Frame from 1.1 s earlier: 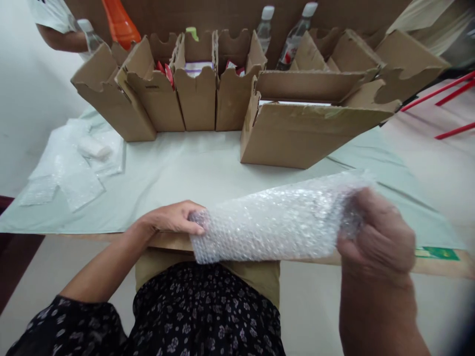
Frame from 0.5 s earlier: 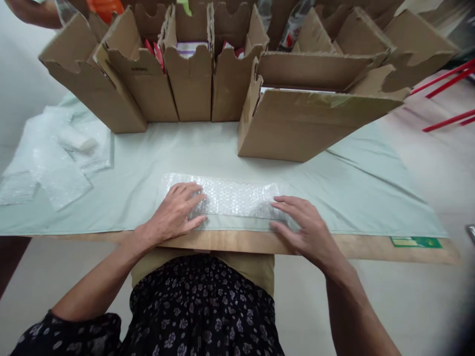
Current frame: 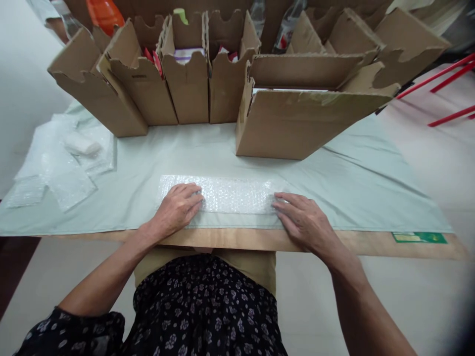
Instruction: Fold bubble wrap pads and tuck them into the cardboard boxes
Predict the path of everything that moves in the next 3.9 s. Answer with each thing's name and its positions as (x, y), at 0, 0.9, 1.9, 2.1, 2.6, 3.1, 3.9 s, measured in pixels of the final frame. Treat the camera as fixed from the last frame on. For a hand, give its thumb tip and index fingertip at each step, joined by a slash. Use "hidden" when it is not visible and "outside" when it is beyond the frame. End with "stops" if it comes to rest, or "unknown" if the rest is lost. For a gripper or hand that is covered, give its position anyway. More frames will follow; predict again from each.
long bubble wrap sheet: (225, 196) (255, 214) (231, 197) (227, 199) (230, 198) (236, 199) (227, 198)
cardboard box with white carton: (299, 113) (299, 113) (299, 113) (299, 113) (299, 113) (301, 112) (284, 110)
left hand: (199, 202)/(204, 200) (162, 191)/(163, 195) (169, 179)/(167, 163) (202, 193)/(205, 179) (187, 195)/(183, 178) (185, 195)/(183, 180) (187, 197)/(185, 183)
right hand: (279, 210)/(270, 206) (358, 178)/(364, 185) (289, 168)/(292, 155) (245, 186)/(240, 169) (277, 184)/(279, 171) (302, 142)/(315, 133) (247, 188)/(243, 176)

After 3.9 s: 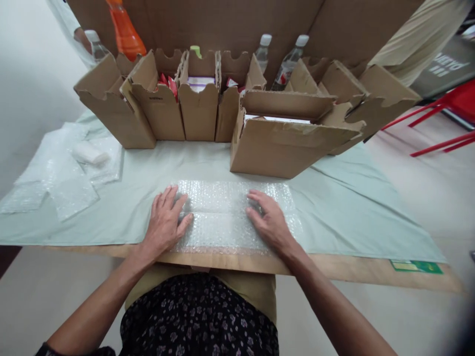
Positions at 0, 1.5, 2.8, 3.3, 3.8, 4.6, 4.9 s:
long bubble wrap sheet: (229, 216) (230, 218) (231, 208) (231, 203) stops
left hand: (189, 212)/(188, 197) (196, 244)/(196, 218) (178, 207)/(179, 209) (178, 204)/(176, 198) (175, 202)/(175, 208) (175, 200)/(175, 201) (174, 200)/(175, 197)
right hand: (250, 207)/(246, 195) (285, 253)/(278, 240) (291, 230)/(288, 215) (293, 214)/(290, 211) (289, 207)/(290, 214) (285, 209)/(288, 212) (285, 209)/(286, 210)

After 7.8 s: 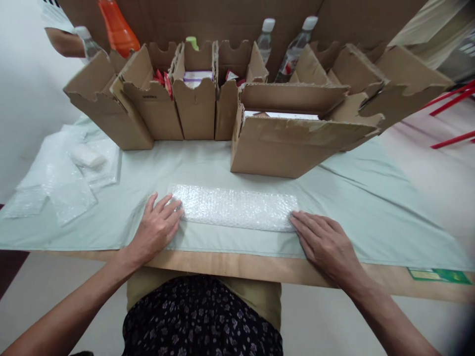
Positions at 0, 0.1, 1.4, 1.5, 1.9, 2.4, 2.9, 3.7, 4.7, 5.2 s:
long bubble wrap sheet: (234, 208) (233, 209) (201, 191) (203, 191) (203, 190) (208, 197) (208, 203) (204, 221) (221, 219) (255, 205)
left hand: (176, 216)/(183, 214) (177, 212)/(183, 214) (191, 219)/(194, 220) (189, 215)/(192, 209) (193, 222)/(192, 206) (194, 218)/(197, 209) (196, 219)/(197, 205) (194, 227)/(196, 213) (212, 229)/(213, 224) (265, 137)/(275, 114)
right hand: (299, 228)/(289, 218) (298, 229)/(288, 222) (213, 214)/(208, 203) (220, 217)/(214, 208) (213, 225)/(205, 222) (211, 231)/(208, 225) (215, 230)/(211, 223) (217, 228)/(213, 217) (221, 231)/(220, 213) (257, 201)/(256, 203)

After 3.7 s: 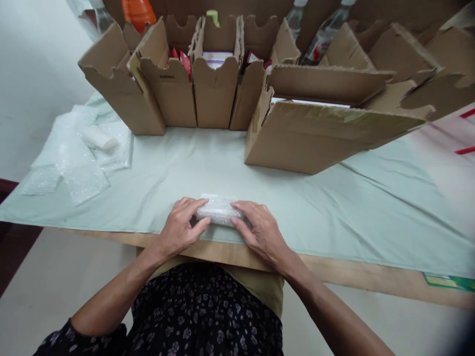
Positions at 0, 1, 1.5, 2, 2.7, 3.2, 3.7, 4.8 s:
long bubble wrap sheet: (219, 211) (238, 210) (272, 199) outside (376, 107) (375, 111) (375, 121) (334, 209)
cardboard box with white carton: (315, 124) (315, 124) (315, 124) (318, 129) (319, 129) (325, 127) (316, 132) (290, 182)
left hand: (207, 216)/(210, 203) (227, 219)/(227, 215) (295, 126)/(310, 100) (284, 135)/(300, 139) (281, 137)/(296, 139) (285, 138)/(309, 124) (277, 145)/(271, 105) (239, 169)/(245, 142)
right hand: (232, 219)/(227, 208) (238, 222)/(235, 204) (275, 195)/(272, 196) outside (373, 120)/(383, 119) (375, 124)/(387, 129) (432, 137)/(368, 138) (299, 248)/(338, 231)

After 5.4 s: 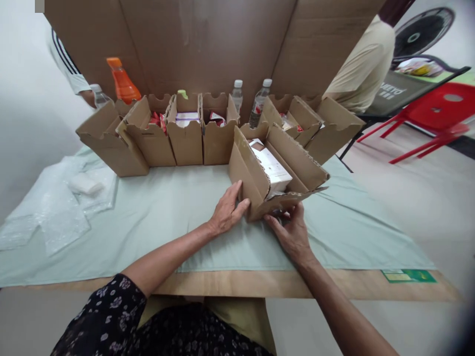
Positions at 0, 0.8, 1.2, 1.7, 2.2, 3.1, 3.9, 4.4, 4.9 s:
cardboard box with white carton: (272, 175) (272, 160) (264, 146) (259, 136) (257, 133) (247, 112) stops
cardboard box with dark red packet: (219, 132) (219, 132) (219, 132) (219, 132) (219, 132) (214, 124) (255, 206) (268, 208) (226, 157)
left hand: (247, 201)/(243, 181) (253, 211)/(246, 183) (252, 214)/(247, 186) (251, 216)/(254, 201) (250, 216)/(254, 206) (248, 215)/(254, 208) (228, 274)/(239, 270) (221, 219)/(220, 196) (202, 195)/(191, 176)
right hand: (265, 213)/(284, 197) (262, 194)/(274, 188) (258, 178)/(265, 176) (257, 161)/(261, 167) (255, 159)/(257, 167) (224, 136)/(222, 133) (322, 227)/(316, 222) (285, 249)/(290, 249) (250, 185)/(249, 181)

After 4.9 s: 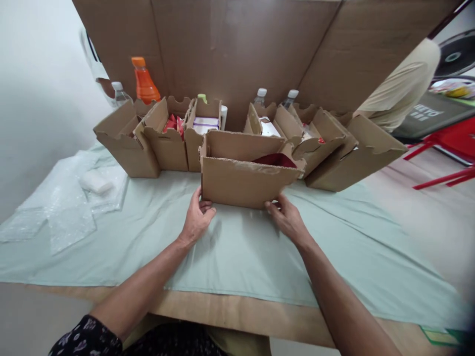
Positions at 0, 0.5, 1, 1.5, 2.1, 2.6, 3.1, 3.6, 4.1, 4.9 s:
small folded bubble wrap pad: (96, 183) (96, 183) (96, 183) (98, 179) (92, 191) (221, 220) (227, 227) (235, 232) (237, 227) (236, 235)
left hand: (214, 208)/(202, 186) (216, 207)/(201, 182) (158, 207)/(156, 192) (109, 184)/(99, 173) (82, 191)/(85, 197) (214, 210)/(212, 216) (226, 215)/(224, 214) (225, 221)/(225, 221) (220, 220)/(224, 219) (223, 237)/(221, 234)
right hand: (266, 202)/(265, 197) (260, 200)/(263, 201) (264, 203)/(266, 203) (264, 202)/(266, 203) (265, 203)/(267, 203) (262, 208)/(263, 210) (234, 227)/(231, 221) (249, 219)/(237, 219) (244, 218)/(236, 226) (252, 217)/(245, 221)

